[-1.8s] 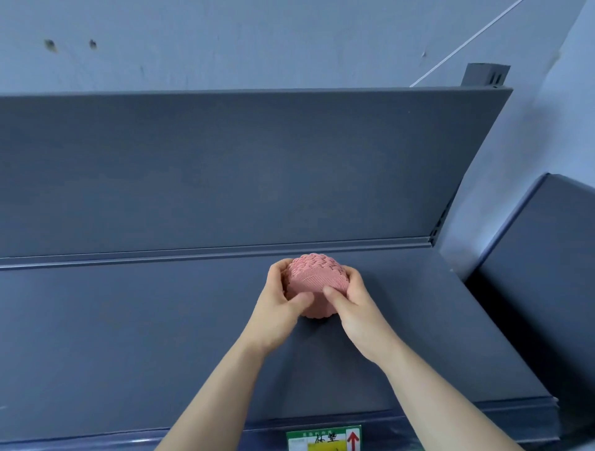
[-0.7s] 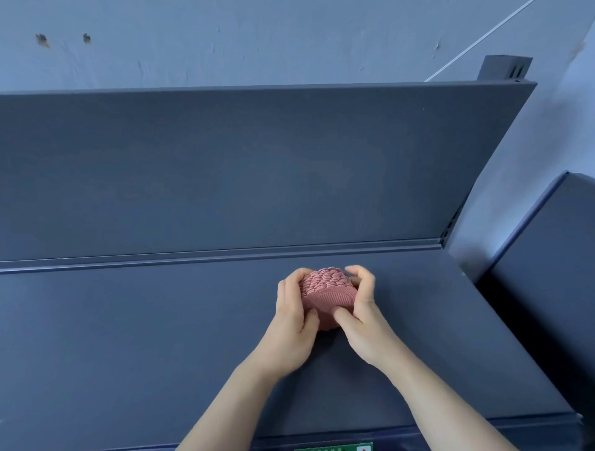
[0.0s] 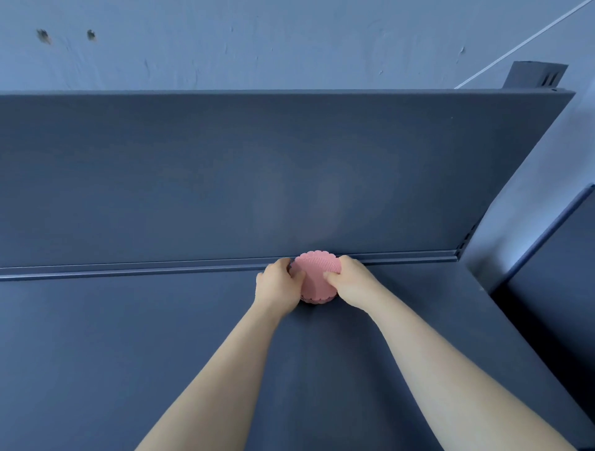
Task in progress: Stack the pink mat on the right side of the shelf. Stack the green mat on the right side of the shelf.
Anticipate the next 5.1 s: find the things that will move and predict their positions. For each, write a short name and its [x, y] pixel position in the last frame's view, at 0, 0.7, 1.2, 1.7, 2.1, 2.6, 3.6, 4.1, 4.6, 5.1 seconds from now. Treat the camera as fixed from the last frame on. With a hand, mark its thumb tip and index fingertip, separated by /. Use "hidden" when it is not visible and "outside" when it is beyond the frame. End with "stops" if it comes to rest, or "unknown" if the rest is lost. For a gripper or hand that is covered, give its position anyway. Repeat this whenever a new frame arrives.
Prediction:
left hand: [299, 271]/[297, 280] [319, 302]/[302, 272] [268, 276]/[261, 258] outside outside outside outside outside outside outside
right hand: [326, 273]/[335, 274] [321, 302]/[322, 277] [295, 274]/[297, 262] outside outside outside outside outside outside outside

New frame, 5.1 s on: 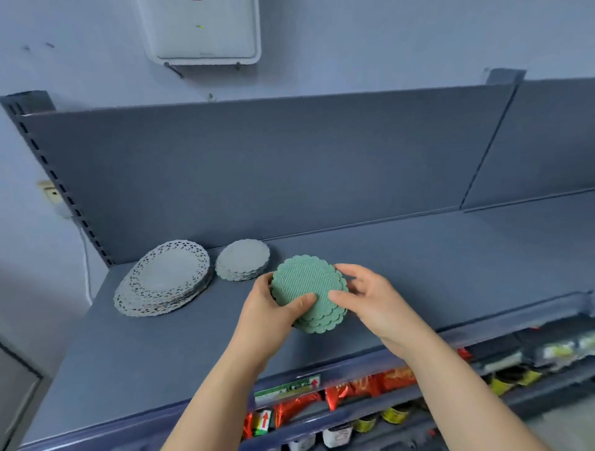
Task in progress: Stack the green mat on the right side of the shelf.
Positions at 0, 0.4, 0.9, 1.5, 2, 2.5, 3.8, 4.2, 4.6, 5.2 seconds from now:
stack of green scalloped mats: [309, 293] [533, 287] outside outside outside outside outside outside outside outside
left hand: [313, 293]/[291, 274] [529, 274]/[509, 269] outside outside outside outside outside outside outside outside
right hand: [330, 296]/[327, 270] [560, 292]/[556, 265] outside outside outside outside outside outside outside outside

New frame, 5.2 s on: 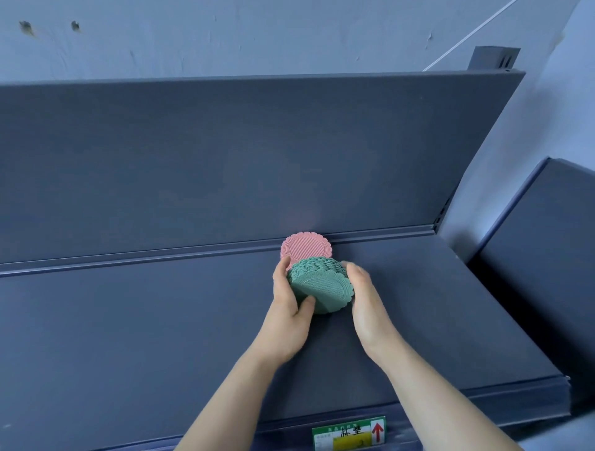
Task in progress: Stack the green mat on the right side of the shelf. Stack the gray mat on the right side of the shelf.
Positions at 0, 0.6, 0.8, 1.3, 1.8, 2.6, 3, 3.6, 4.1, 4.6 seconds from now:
stack of green scalloped mats: [321, 285] [317, 285] [316, 285] [318, 286] [315, 299] [326, 296] stops
left hand: [307, 297]/[290, 254] [301, 300]/[295, 264] [307, 299]/[287, 251] [303, 288]/[293, 259] [301, 293]/[298, 294] [206, 292]/[200, 280] outside outside outside outside
right hand: [343, 265]/[330, 260] [328, 290]/[329, 256] [330, 287]/[332, 254] [330, 271]/[331, 257] [325, 285]/[344, 296] [228, 277]/[235, 265] outside outside outside outside

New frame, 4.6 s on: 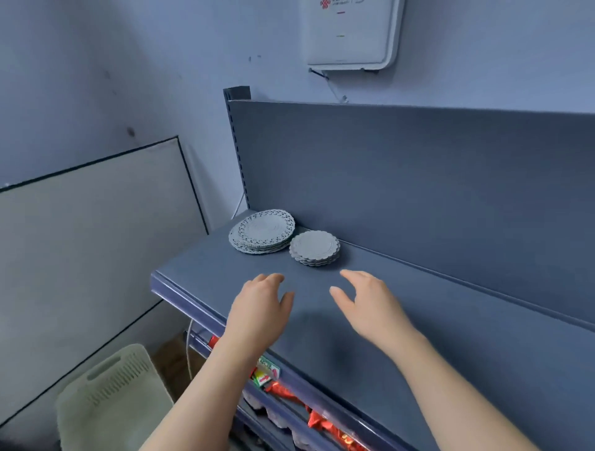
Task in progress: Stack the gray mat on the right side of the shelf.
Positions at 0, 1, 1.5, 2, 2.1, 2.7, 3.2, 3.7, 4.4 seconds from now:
stack of gray scalloped mats: [314, 247] [322, 249] [354, 267] outside outside hidden hidden hidden hidden
left hand: [291, 287]/[281, 271] [316, 249]/[306, 243] [343, 267]/[347, 249] outside outside unknown
right hand: [333, 285]/[341, 266] [328, 250]/[334, 234] [359, 279]/[378, 256] outside outside unknown

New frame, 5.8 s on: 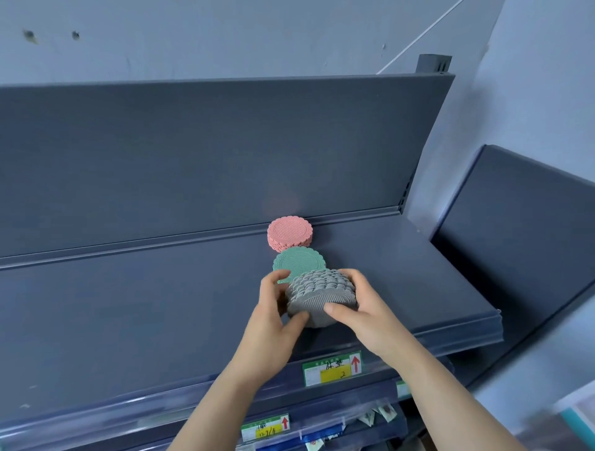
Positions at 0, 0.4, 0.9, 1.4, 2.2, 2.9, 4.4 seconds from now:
stack of gray scalloped mats: [321, 297] [325, 308] [325, 295] [324, 293] [320, 301] [314, 316] [300, 327]
left hand: [303, 311]/[294, 273] [302, 280]/[310, 289] [312, 306]/[306, 270] [312, 303]/[302, 272] [301, 312]/[298, 282] [292, 308]/[283, 296] [257, 287]/[250, 277]
right hand: [324, 306]/[327, 274] [341, 275]/[326, 274] [330, 306]/[327, 272] [333, 301]/[337, 261] [330, 305]/[331, 274] [325, 308]/[325, 308] [292, 280]/[290, 266]

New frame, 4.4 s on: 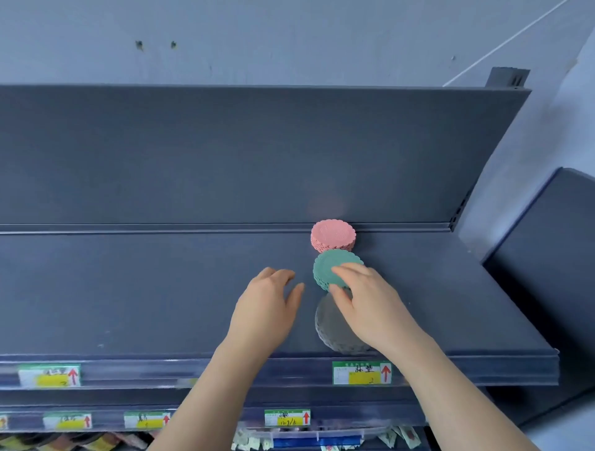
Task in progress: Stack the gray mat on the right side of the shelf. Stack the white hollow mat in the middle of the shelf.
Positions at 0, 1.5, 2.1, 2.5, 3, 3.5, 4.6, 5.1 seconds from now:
left hand: [299, 280]/[293, 270] outside outside outside outside outside outside outside
right hand: [333, 279]/[332, 266] outside outside outside outside outside outside outside

